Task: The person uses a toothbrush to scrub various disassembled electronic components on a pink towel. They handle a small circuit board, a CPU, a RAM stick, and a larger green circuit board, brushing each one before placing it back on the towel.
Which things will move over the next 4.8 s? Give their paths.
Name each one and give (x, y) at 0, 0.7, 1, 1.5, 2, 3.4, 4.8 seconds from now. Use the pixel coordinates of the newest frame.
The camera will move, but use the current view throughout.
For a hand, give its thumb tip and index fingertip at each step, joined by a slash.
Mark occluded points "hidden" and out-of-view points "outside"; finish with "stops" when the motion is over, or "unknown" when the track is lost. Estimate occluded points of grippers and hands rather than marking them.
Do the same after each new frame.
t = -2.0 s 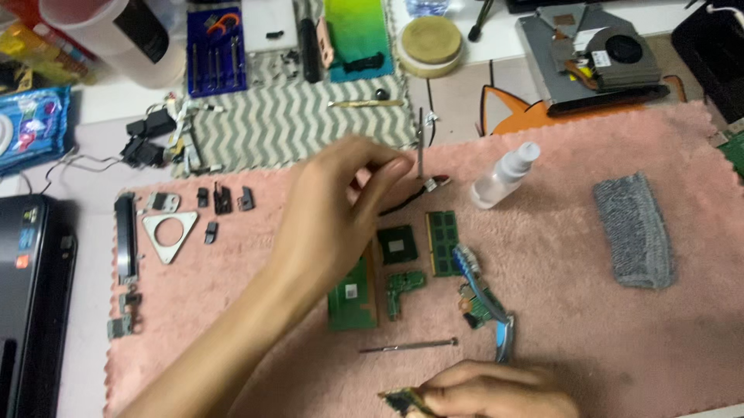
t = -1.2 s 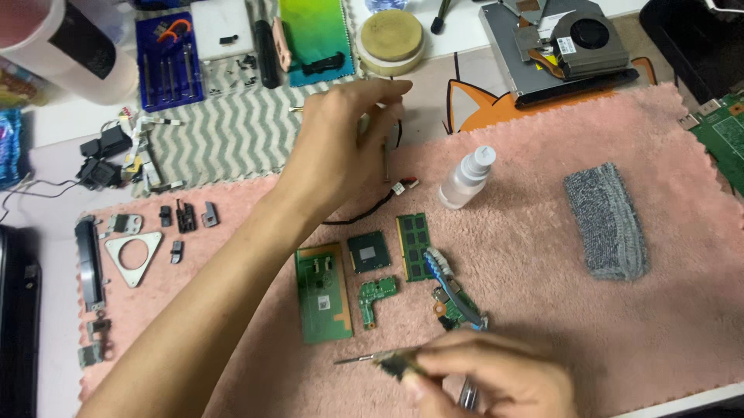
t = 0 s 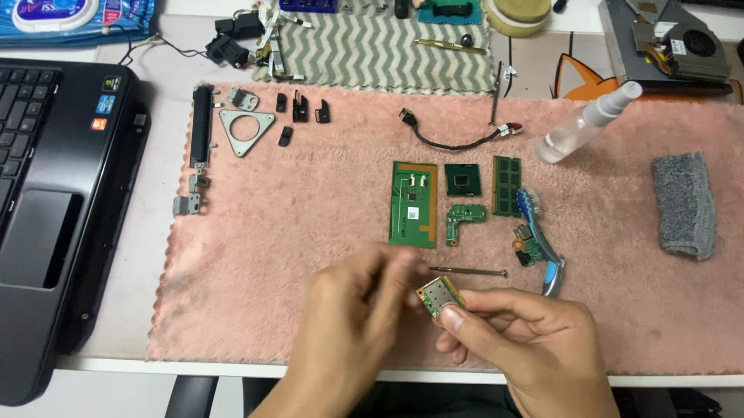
small wireless card with metal shield: (439, 296) (390, 283) (418, 260) (465, 279) (468, 303) (466, 305) (475, 305)
blue and silver toothbrush: (551, 258) (551, 258) (574, 271) (585, 351) (582, 361) (621, 377) (590, 371)
left hand: (413, 261)/(426, 269) (394, 295)/(402, 249) (433, 280)/(438, 257) (459, 301)/(497, 261) (479, 326)/(508, 292) (457, 321)/(512, 297) (481, 331)/(473, 324)
right hand: (450, 323)/(453, 305) (569, 299)/(531, 276) (569, 296)/(570, 272) (549, 329)/(565, 302) (517, 323)/(507, 303) (578, 343)/(569, 306) (527, 331)/(516, 307)

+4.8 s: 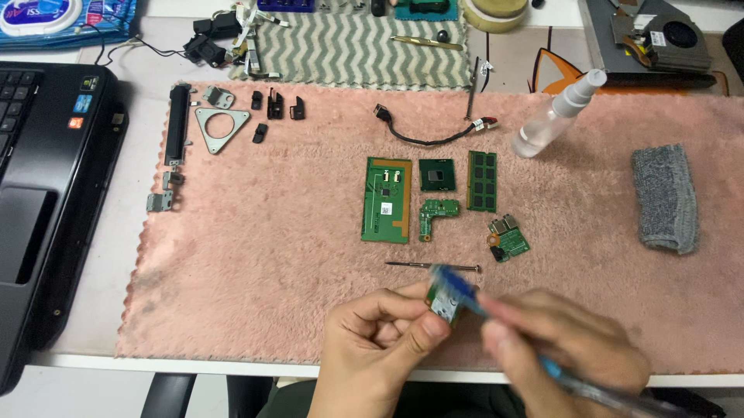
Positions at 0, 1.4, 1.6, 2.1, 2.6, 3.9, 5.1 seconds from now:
small wireless card with metal shield: (444, 302) (313, 244) stops
blue and silver toothbrush: (546, 366) (621, 306) (618, 308) (566, 343) (570, 357) (578, 364) (632, 372)
L-shaped green USB circuit board: (435, 211) (444, 211) (444, 220) (455, 277) (454, 318) (449, 288) (429, 316)
left hand: (443, 326)/(436, 320) (448, 221)/(447, 204) (455, 228)/(454, 211) (453, 302)/(455, 250) (451, 347)/(456, 277) (449, 330)/(434, 252) (449, 364)/(415, 267)
right hand: (489, 327)/(478, 302) (560, 254)/(552, 237) (555, 267)/(542, 243) (514, 310)/(513, 284) (506, 322)/(502, 296) (496, 330)/(472, 307) (542, 342)/(527, 310)

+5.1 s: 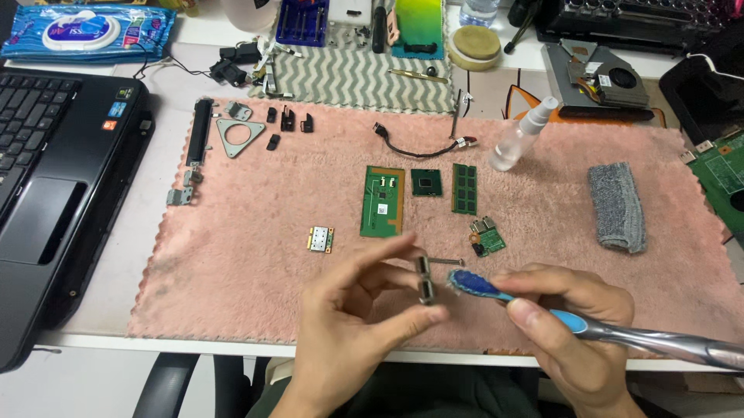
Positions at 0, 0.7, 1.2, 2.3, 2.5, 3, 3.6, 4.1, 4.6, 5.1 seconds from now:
blue and silver toothbrush: (587, 327) (581, 341) (589, 325) (585, 331) (564, 341) (575, 336) (544, 337) (558, 348) (513, 350) (524, 349)
L-shaped green USB circuit board: (424, 281) (447, 312) (450, 311) (444, 309) (450, 323) (432, 313) (415, 290) (435, 306) (414, 279) (428, 296)
left hand: (441, 318)/(413, 239) (460, 356)/(455, 292) (459, 359)/(456, 290) (458, 364)/(448, 292) (461, 371)/(456, 301) (459, 361)/(456, 286) (435, 320)/(429, 260) (425, 337)/(441, 272) (416, 295)/(446, 259) (430, 320)/(440, 266)
right hand: (516, 309)/(504, 285) (501, 322)/(482, 309) (506, 322)/(485, 311) (509, 311)/(487, 284) (485, 322)/(462, 299) (486, 310)/(464, 282) (474, 313)/(471, 307) (511, 315)/(483, 356) (467, 312)/(462, 343) (475, 306)/(475, 355)

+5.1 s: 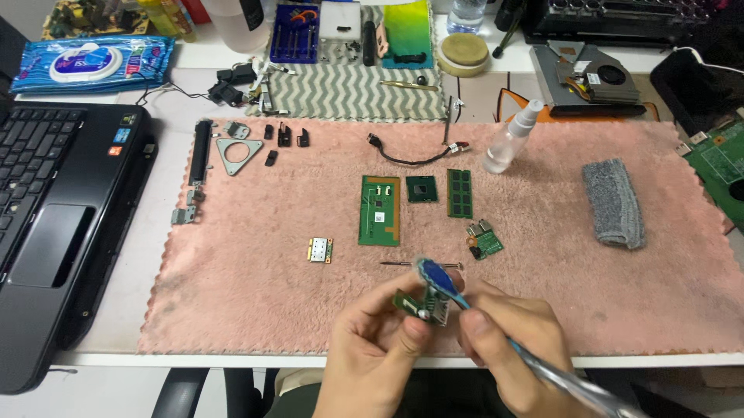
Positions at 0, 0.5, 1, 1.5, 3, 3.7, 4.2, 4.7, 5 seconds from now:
blue and silver toothbrush: (523, 354) (530, 366) (504, 360) (481, 337) (497, 353) (494, 346) (522, 323) (556, 283) (556, 287)
L-shaped green USB circuit board: (427, 305) (427, 310) (422, 283) (410, 252) (406, 254) (439, 274) (337, 241) (298, 265) (303, 258)
left hand: (428, 329)/(437, 275) (427, 329)/(445, 279) (428, 317)/(429, 258) (429, 279)/(403, 227) (412, 277)/(413, 243) (436, 289)/(446, 265) (339, 258)/(343, 224) (300, 287)/(280, 210) (307, 281)/(288, 203)
right hand: (473, 313)/(477, 361) (487, 328)/(485, 382) (477, 332)/(475, 394) (459, 308)/(457, 361) (471, 319)/(472, 378) (458, 318)/(466, 366) (477, 290)/(470, 333) (509, 239)/(498, 283) (507, 243)/(498, 287)

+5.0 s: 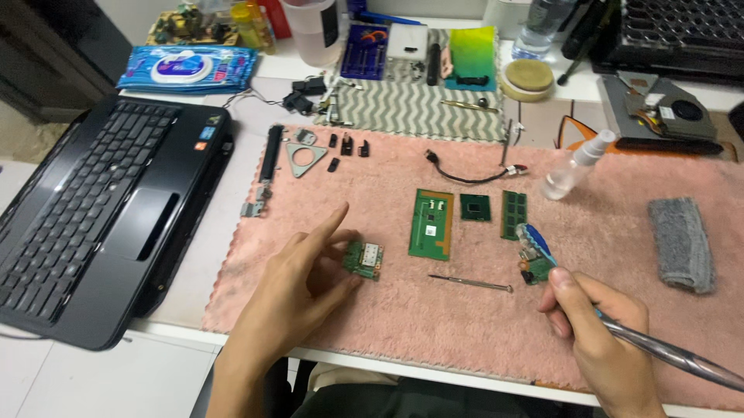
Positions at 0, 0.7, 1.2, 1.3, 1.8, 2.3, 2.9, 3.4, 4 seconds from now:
blue and silver toothbrush: (610, 323) (652, 314) (646, 336) (639, 344) (620, 358) (620, 365) (619, 363) (642, 362) (625, 345)
square green CPU chip: (475, 208) (479, 206) (508, 240) (503, 244) (525, 290) (514, 290) (502, 286) (510, 293) (490, 275)
left hand: (357, 284)/(348, 208) (475, 225)/(494, 173) (507, 247)/(511, 224) (502, 250)/(506, 237) (506, 289)/(507, 272) (500, 302)/(506, 261) (492, 297)/(500, 252) (502, 307)/(508, 258) (477, 288)/(481, 247)
right hand: (559, 271)/(546, 315) (593, 263)/(570, 252) (585, 287)/(573, 280) (578, 295)/(569, 283) (551, 311)/(548, 298) (546, 321)/(545, 325) (546, 310)/(555, 325) (551, 315)/(576, 343) (546, 301)/(559, 323)

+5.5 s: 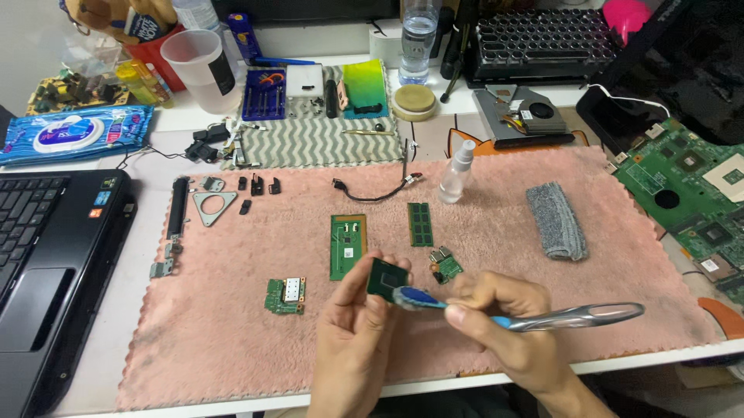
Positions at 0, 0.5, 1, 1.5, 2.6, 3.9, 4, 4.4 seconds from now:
blue and silver toothbrush: (517, 324) (509, 320) (515, 312) (546, 320) (514, 335) (502, 353) (486, 343) (492, 345)
square green CPU chip: (387, 281) (400, 287) (409, 291) (388, 279) (414, 300) (375, 290) (399, 306) (395, 304)
left hand: (388, 302)/(384, 257) (392, 308)/(394, 260) (402, 310)/(402, 263) (375, 293)/(379, 255) (398, 312)/(424, 268) (363, 300)/(382, 268) (379, 310)/(398, 278) (378, 314)/(392, 272)
right hand: (444, 309)/(475, 333) (440, 303)/(466, 326) (450, 295)/(460, 308) (472, 298)/(489, 317) (449, 300)/(441, 272) (435, 318)/(418, 293) (428, 311)/(409, 281) (430, 316)/(411, 288)

